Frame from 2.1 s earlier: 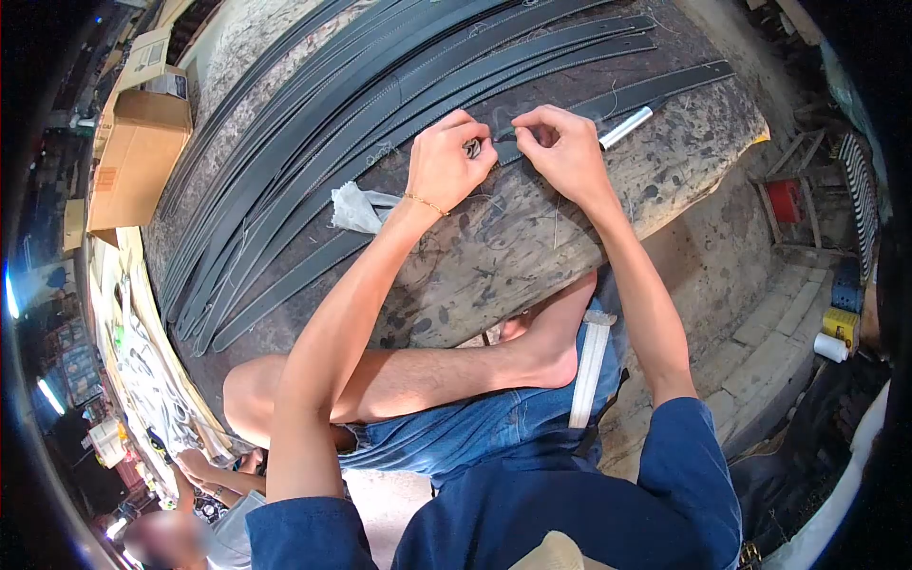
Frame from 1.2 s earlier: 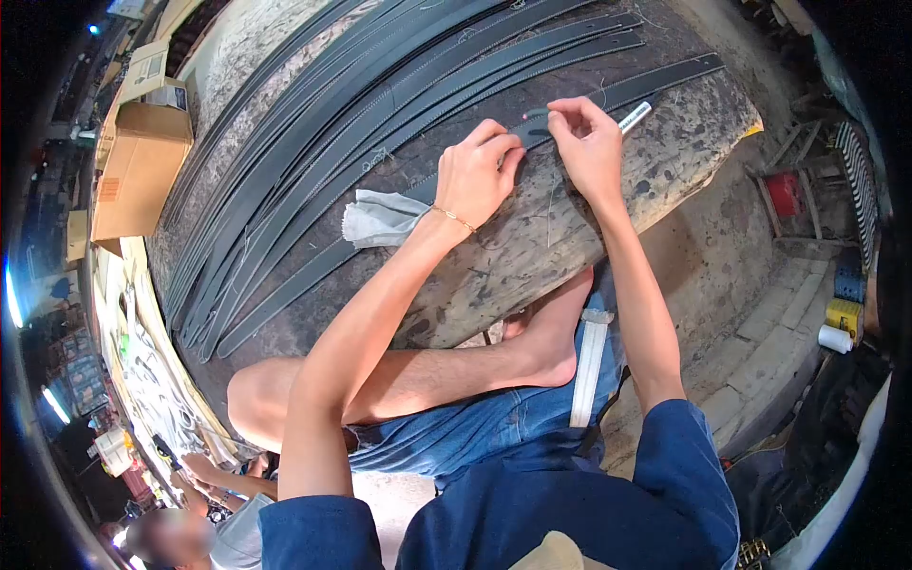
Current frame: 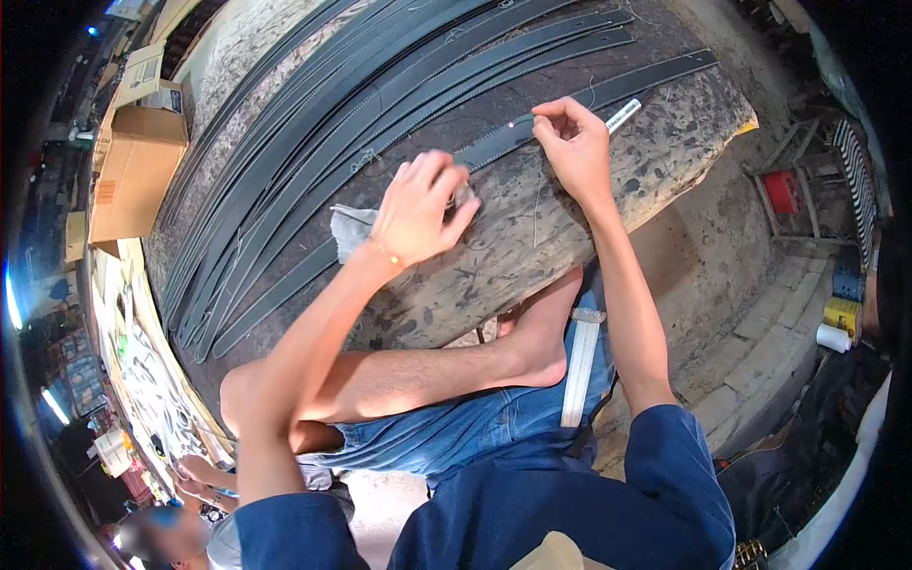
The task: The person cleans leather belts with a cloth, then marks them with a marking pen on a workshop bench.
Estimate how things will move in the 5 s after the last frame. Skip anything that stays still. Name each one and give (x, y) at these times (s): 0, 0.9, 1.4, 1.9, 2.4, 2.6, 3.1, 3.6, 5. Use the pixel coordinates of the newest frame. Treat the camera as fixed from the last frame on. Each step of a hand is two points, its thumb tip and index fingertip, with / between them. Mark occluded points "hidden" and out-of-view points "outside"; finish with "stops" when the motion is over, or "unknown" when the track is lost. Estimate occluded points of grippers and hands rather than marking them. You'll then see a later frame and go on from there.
light grey cloth rag: (362, 228) (389, 236) (389, 236) (389, 236) (389, 236) (389, 236) (389, 236) (413, 225) (406, 217)
thin green stick with glowing tip: (524, 118) (524, 115) (523, 113) (453, 130) (451, 150) (450, 151) (451, 153) (474, 107) (471, 138)
left hand: (466, 194)/(458, 176) (451, 150)/(450, 145) (435, 160)/(435, 154) (429, 175)/(423, 170) (426, 172)/(418, 167) (426, 171)/(419, 165) (427, 170)/(421, 162) (422, 221)/(416, 189) (403, 241)/(402, 197)

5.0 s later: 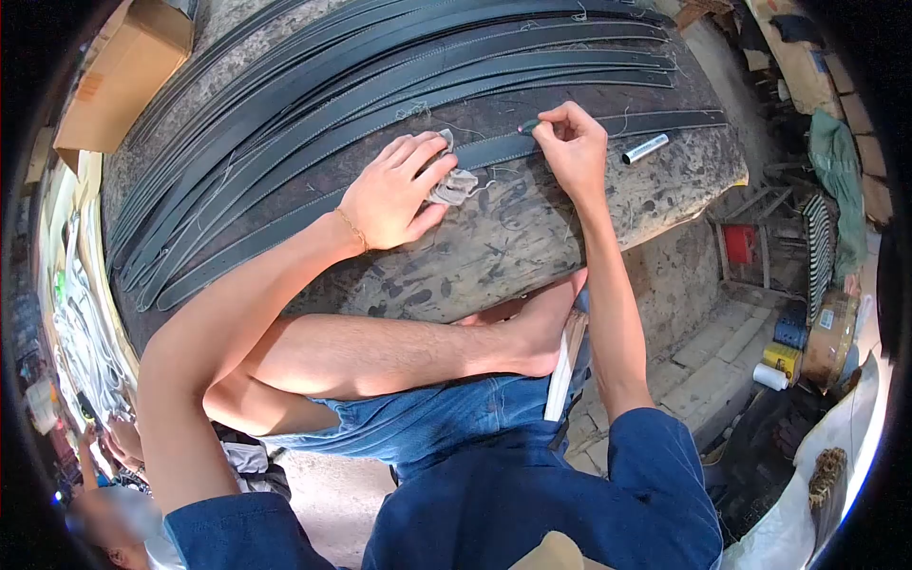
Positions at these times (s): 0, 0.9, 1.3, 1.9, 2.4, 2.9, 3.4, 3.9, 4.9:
light grey cloth rag: (449, 180) (490, 147) (484, 155) (474, 167) (467, 176) (500, 179) (558, 189) (559, 188) (553, 203)
thin green stick with glowing tip: (530, 124) (589, 102) (640, 120) (641, 122) (649, 125) (654, 126) (591, 140) (590, 142) (601, 125)
left hand: (438, 204)/(456, 157) (502, 163)/(490, 142) (487, 147)/(496, 130) (503, 156)/(512, 137) (490, 170)/(475, 144) (588, 146)/(588, 142) (569, 158)/(573, 151) (567, 158)/(571, 149) (557, 167)/(571, 144)
right hand: (538, 126)/(542, 124) (598, 107)/(600, 102) (646, 128)/(647, 122) (649, 130)/(649, 125) (658, 132)/(659, 126) (660, 132)/(660, 125) (605, 135)/(603, 133) (602, 142)/(601, 133) (611, 126)/(609, 124)

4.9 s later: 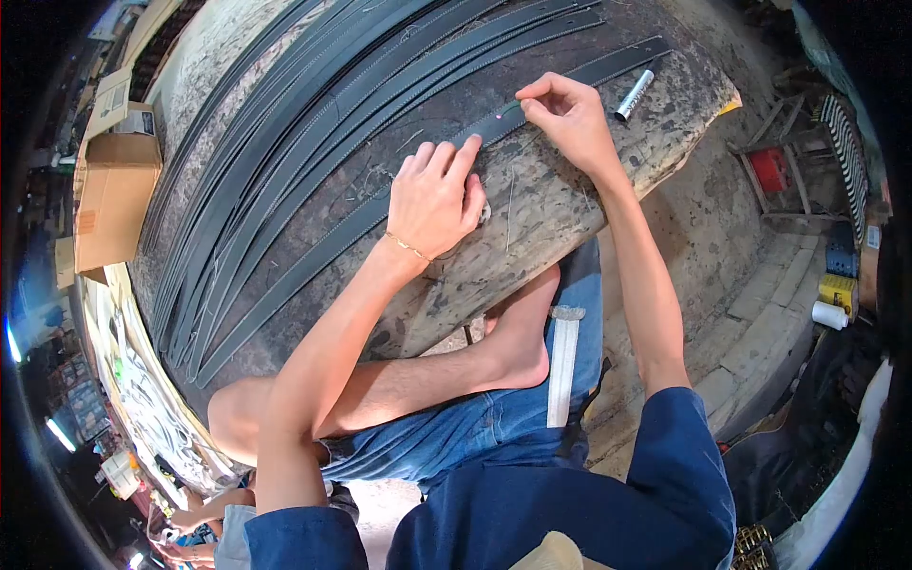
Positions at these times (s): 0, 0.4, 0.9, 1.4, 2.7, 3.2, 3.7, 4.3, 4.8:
black stitched leather belt: (380, 207) (380, 207) (380, 207) (380, 207) (380, 207) (380, 207) (380, 207) (366, 231) (377, 212)
light grey cloth rag: (483, 212) (483, 212) (478, 208) (451, 191) (480, 155) (466, 179) (462, 179) (457, 180) (349, 257)
thin green stick with glowing tip: (509, 107) (511, 102) (495, 118) (490, 134) (552, 89) (704, 140) (682, 156) (697, 149) (613, 64)
left hand: (468, 176)/(473, 146) (469, 178)/(479, 154) (463, 170)/(457, 158) (442, 162)/(427, 164) (482, 176)/(477, 164) (467, 175)/(456, 165) (455, 190)/(472, 157) (469, 169)/(461, 142) (362, 228)/(349, 210)
right hand: (521, 103)/(519, 101) (524, 98)/(520, 96) (512, 119)/(507, 111) (505, 132)/(500, 121) (567, 102)/(568, 92) (696, 162)/(702, 153) (687, 163)/(687, 156) (701, 154)/(701, 143) (624, 74)/(619, 66)

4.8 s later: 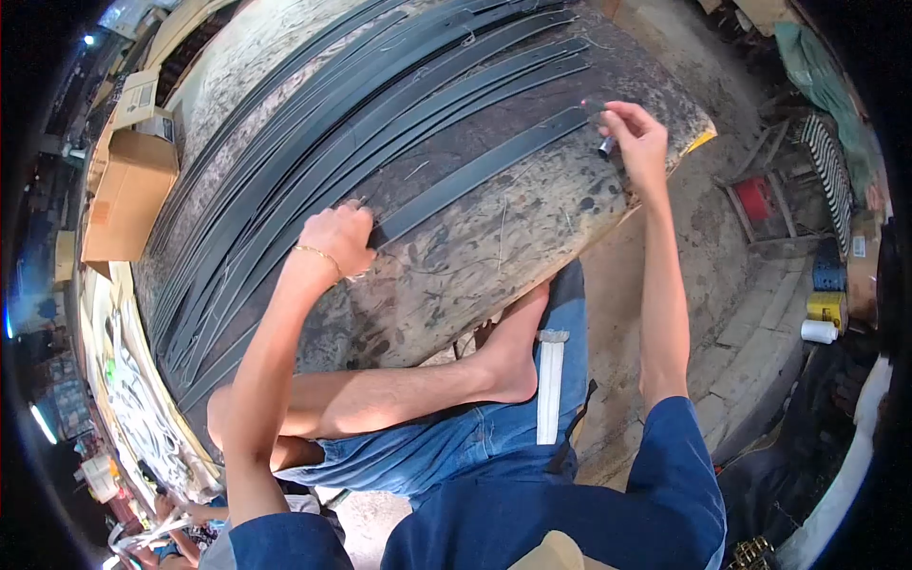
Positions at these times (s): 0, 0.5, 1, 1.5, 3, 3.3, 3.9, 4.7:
black stitched leather belt: (388, 227) (444, 199) (472, 190) stops
light grey cloth rag: (356, 271) (529, 158) (527, 162) (520, 160) (522, 160) (522, 159) (515, 163) (510, 178)
thin green stick with glowing tip: (594, 104) (556, 40) (534, 60) (534, 59) (530, 128) (530, 130) (537, 119) (556, 97)
left hand: (370, 245)/(360, 228) (526, 132)/(522, 125) (523, 132)/(511, 131) (519, 137)/(517, 128) (513, 132)/(506, 131) (511, 133)/(504, 129) (500, 144)/(494, 141) (521, 127)/(513, 131)
right hand: (604, 112)/(600, 106) (561, 50)/(558, 45) (544, 66)/(542, 66) (546, 67)/(544, 65) (542, 128)/(545, 121) (541, 129)/(544, 121) (543, 123)/(546, 118) (568, 99)/(568, 97)

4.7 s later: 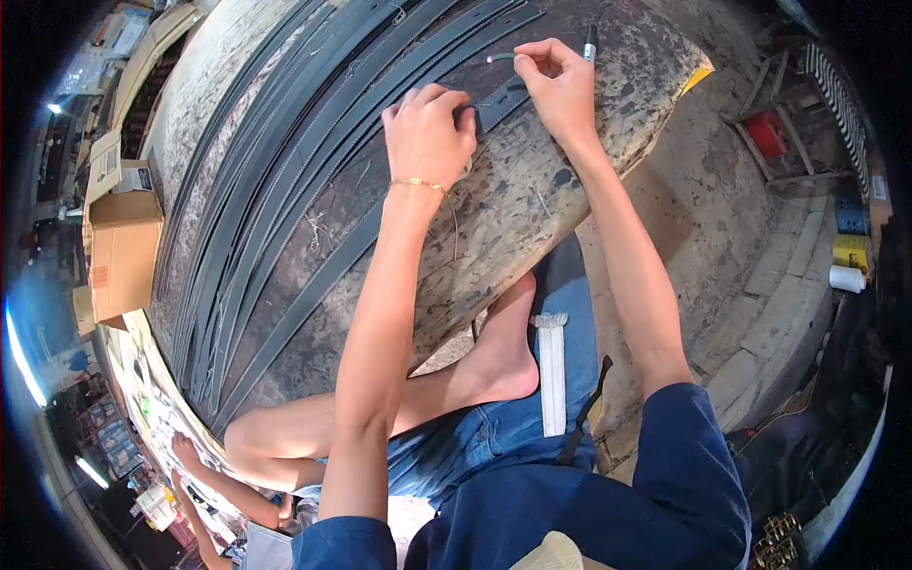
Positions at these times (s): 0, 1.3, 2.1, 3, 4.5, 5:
light grey cloth rag: (465, 164) (403, 145) (400, 157) stops
thin green stick with glowing tip: (502, 57) (502, 56) (515, 45) (515, 46) (488, 96) (486, 100)
right hand: (516, 57)/(516, 54) (516, 56)/(516, 55) (531, 49)/(528, 46) (531, 50)/(528, 47) (497, 95)/(503, 84) (496, 97)/(501, 84)

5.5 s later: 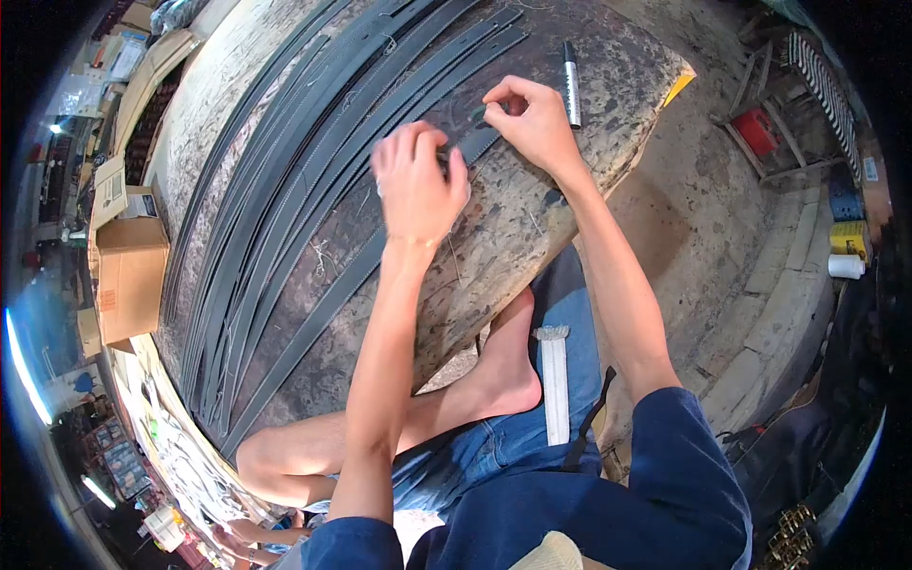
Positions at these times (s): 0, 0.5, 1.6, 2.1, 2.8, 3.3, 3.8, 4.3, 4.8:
light grey cloth rag: (382, 182) (473, 134) (388, 184) stops
thin green stick with glowing tip: (479, 114) (498, 66) (514, 74) (521, 88) stops
left hand: (453, 152)/(437, 140) (477, 150)/(465, 133) (465, 163)/(467, 135) (469, 161)/(457, 139) stops
right hand: (488, 108)/(492, 103) (514, 74)/(512, 68) (531, 73)/(530, 68) (532, 86)/(535, 82) stops

